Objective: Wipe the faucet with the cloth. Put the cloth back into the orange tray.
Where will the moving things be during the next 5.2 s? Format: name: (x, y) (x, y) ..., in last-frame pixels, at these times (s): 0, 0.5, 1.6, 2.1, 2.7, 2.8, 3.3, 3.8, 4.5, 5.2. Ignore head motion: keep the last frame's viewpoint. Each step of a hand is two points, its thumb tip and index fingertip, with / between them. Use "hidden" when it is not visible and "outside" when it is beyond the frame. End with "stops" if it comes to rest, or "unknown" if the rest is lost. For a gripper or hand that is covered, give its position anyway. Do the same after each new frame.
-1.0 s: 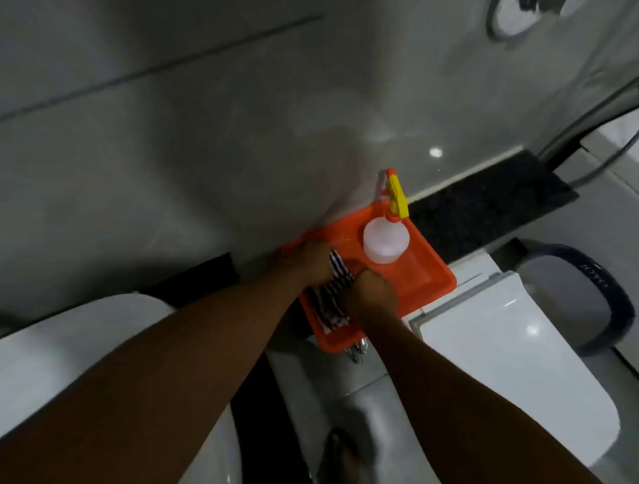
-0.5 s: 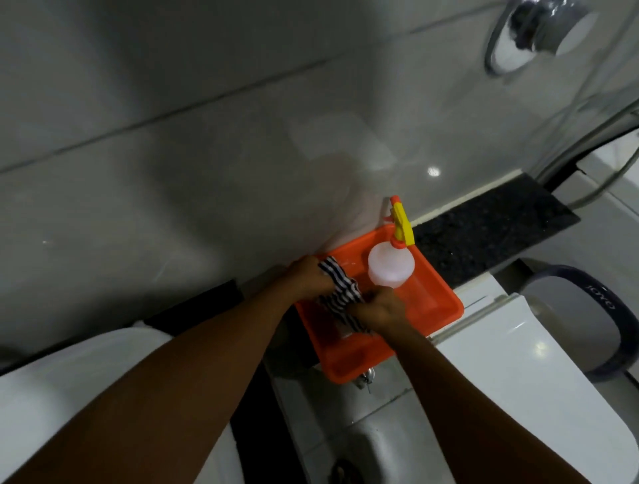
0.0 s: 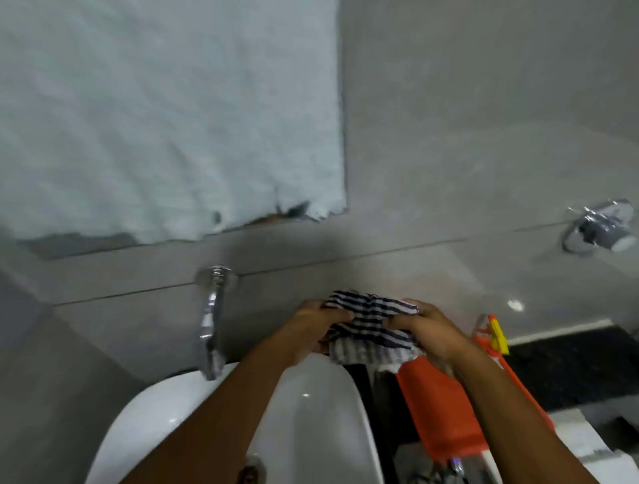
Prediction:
black and white striped cloth: (369, 325) (207, 296) (222, 301) (230, 303) (222, 350) (221, 325) (216, 333) (228, 287) (216, 390) (255, 409)
left hand: (354, 317)/(351, 313) (174, 292)/(161, 298) (224, 280)/(236, 285) (238, 306)/(202, 297) (209, 331)/(218, 329) (220, 300)/(217, 310) (211, 315)/(220, 325) (234, 293)/(209, 297) (187, 372)/(233, 358) (236, 414)/(244, 392)
right hand: (387, 329)/(377, 314) (223, 297)/(228, 283) (280, 269)/(272, 236) (280, 271)/(273, 234) (278, 272)/(274, 235) (277, 272)/(273, 235) (277, 274)/(273, 234) (279, 277)/(272, 236) (279, 282)/(275, 236) (265, 405)/(274, 379)

